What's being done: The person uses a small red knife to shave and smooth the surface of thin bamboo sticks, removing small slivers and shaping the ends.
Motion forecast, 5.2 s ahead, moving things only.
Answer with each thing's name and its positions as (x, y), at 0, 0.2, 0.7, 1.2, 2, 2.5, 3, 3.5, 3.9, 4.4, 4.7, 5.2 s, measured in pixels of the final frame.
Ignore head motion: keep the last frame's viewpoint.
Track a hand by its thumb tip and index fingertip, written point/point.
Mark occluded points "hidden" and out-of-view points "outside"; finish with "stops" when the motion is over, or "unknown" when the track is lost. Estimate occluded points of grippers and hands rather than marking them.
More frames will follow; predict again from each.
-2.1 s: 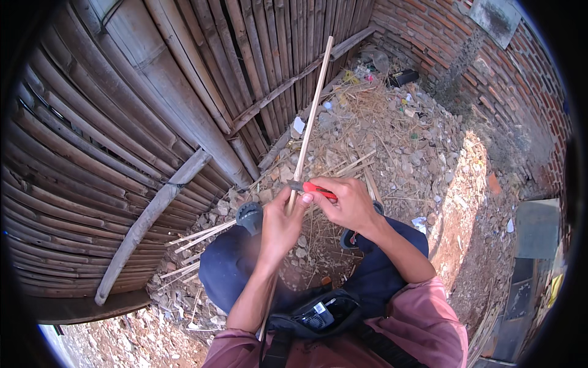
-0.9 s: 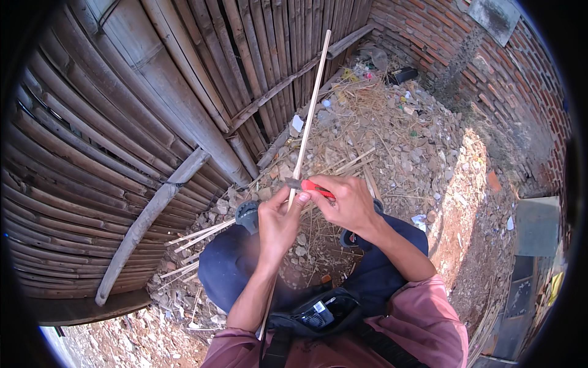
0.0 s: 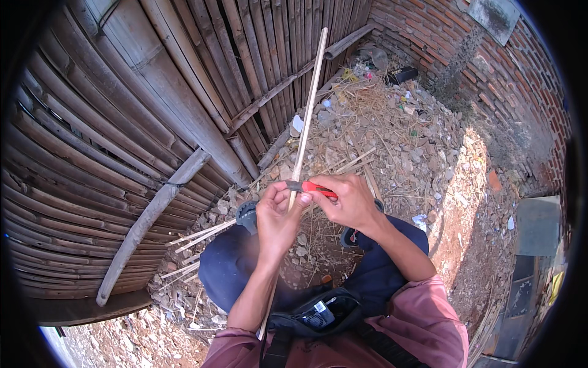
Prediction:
left hand: (306, 193)/(296, 184) (306, 192)/(296, 186) (306, 190)/(295, 182) (308, 192)/(300, 188) (305, 191)/(300, 193) (304, 188)/(298, 190) (315, 200)/(301, 200) (317, 202)/(304, 204) (312, 195)/(301, 202) (317, 203)/(308, 204) (314, 197)/(307, 207) (314, 194)/(306, 198)

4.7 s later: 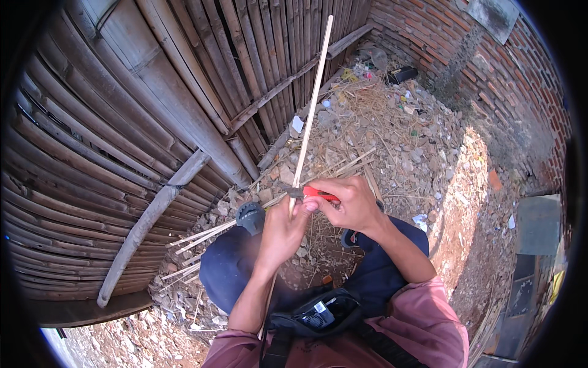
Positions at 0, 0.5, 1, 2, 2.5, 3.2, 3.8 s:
long thin bamboo strip: (297, 178) (299, 171) (303, 177) (303, 168) (301, 170) (316, 194) (303, 176)
small red knife: (312, 191) (315, 185) (317, 189) (317, 179) (315, 182) (400, 107) (327, 175)
left hand: (314, 198)/(306, 208) (314, 195)/(306, 199) (317, 198)/(307, 199) (312, 193)/(303, 202) (307, 196)/(300, 201) (323, 216)/(308, 224) (310, 201)/(300, 201)
right hand: (312, 200)/(310, 186) (312, 194)/(313, 181) (317, 198)/(316, 186) (313, 188)/(314, 177) (314, 188)/(314, 175) (397, 109)/(393, 110) (326, 184)/(328, 173)

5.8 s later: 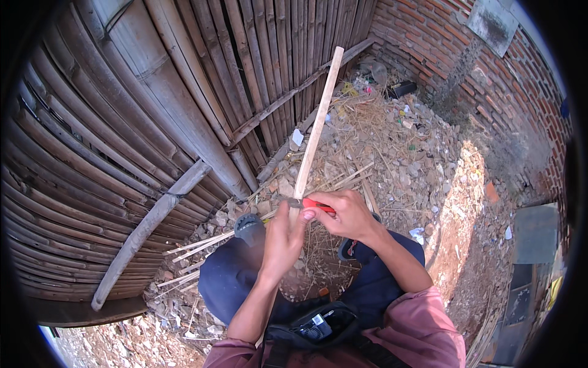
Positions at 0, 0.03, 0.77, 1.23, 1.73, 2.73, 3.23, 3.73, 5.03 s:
long thin bamboo strip: (299, 190) (299, 191) (297, 189) (300, 191) (300, 194) (304, 194) (292, 179) (280, 175) (286, 178)
small red knife: (311, 203) (311, 203) (310, 201) (312, 204) (312, 207) (316, 204) (302, 188) (291, 181) (299, 184)
left hand: (310, 209)/(299, 209) (310, 209)/(299, 209) (308, 208)/(299, 208) (313, 212)/(305, 208) (318, 219)/(306, 217) (321, 217)/(306, 217) (310, 198)/(297, 205) (293, 190)/(283, 201) (292, 197)/(287, 194)
right hand: (311, 212)/(308, 201) (310, 212)/(308, 201) (311, 208)/(309, 196) (313, 212)/(312, 201) (315, 218)/(311, 206) (319, 213)/(316, 200) (306, 194)/(308, 189) (295, 178)/(301, 179) (307, 183)/(310, 183)

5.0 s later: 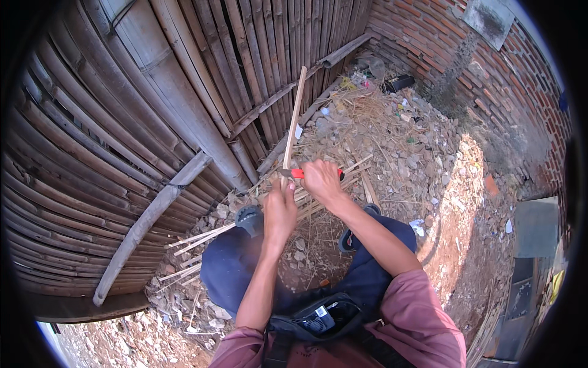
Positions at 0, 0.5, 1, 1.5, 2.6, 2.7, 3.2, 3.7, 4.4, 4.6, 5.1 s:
long thin bamboo strip: (286, 166) (289, 164) (290, 161) (304, 176) (311, 186) (315, 190) (301, 186) (304, 184) (299, 184) (299, 184) (299, 179)
small red knife: (299, 173) (297, 171) (302, 168) (334, 133) (343, 128) (354, 121) (354, 140) (325, 180) (316, 195) (314, 194) (314, 189)
left hand: (292, 184)/(287, 182) (290, 186)/(288, 180) (288, 186)/(281, 175) (302, 192)/(295, 181) (307, 204)/(305, 191) (309, 206)/(309, 193) (295, 197)/(308, 194) (296, 195)/(311, 193) (315, 204)/(302, 202) (313, 204)/(302, 202) (311, 198)/(299, 200)
right hand: (306, 172)/(309, 172) (305, 171)/(307, 170) (307, 171)/(308, 169) (337, 138)/(334, 136) (347, 132)/(346, 132) (355, 125)/(355, 126) (350, 146)/(351, 133) (323, 189)/(324, 178) (318, 202)/(313, 188) (316, 202)/(312, 188) (313, 197)/(312, 184)

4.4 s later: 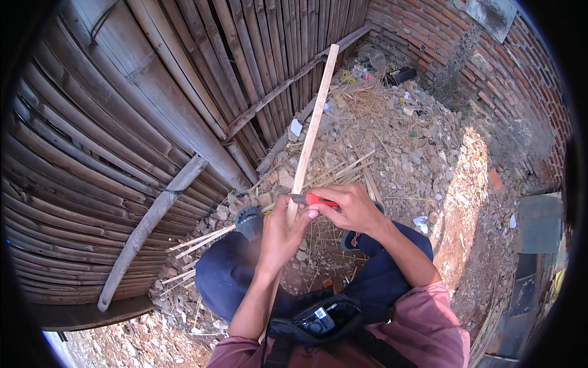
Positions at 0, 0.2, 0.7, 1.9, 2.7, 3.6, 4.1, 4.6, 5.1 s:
long thin bamboo strip: (297, 189) (296, 189) (297, 183) (295, 180) (296, 185) (312, 205) (307, 196) (298, 194) (300, 187)
small red knife: (314, 200) (313, 199) (313, 194) (311, 193) (317, 178) (390, 123) (337, 172) (354, 160) (314, 196)
left hand: (313, 210)/(301, 207) (312, 210)/(300, 207) (309, 204)/(297, 206) (309, 202)/(301, 213) (305, 203)/(298, 210) (319, 219)/(309, 228) (309, 211)/(302, 216) (301, 208)/(294, 211) (313, 207)/(305, 204)
right hand: (317, 207)/(312, 193) (315, 208)/(310, 193) (312, 203)/(310, 189) (312, 201)/(310, 185) (314, 186)/(314, 172) (384, 124)/(385, 124) (340, 181)/(339, 171) (350, 169)/(351, 159) (316, 204)/(319, 194)

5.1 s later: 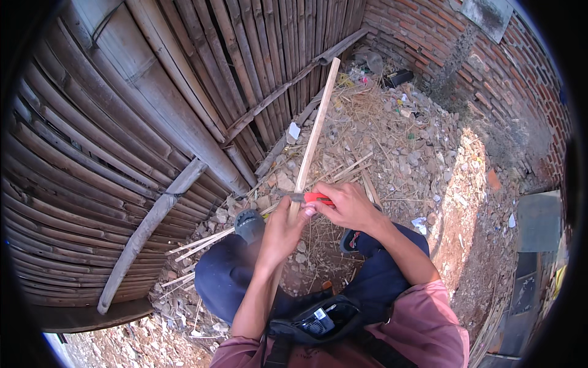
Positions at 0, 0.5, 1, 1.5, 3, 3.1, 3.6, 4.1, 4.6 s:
left hand: (312, 209)/(303, 206) (303, 203)/(298, 202) (306, 204)/(303, 200) (303, 203)/(303, 199) (305, 204)/(302, 198) stops

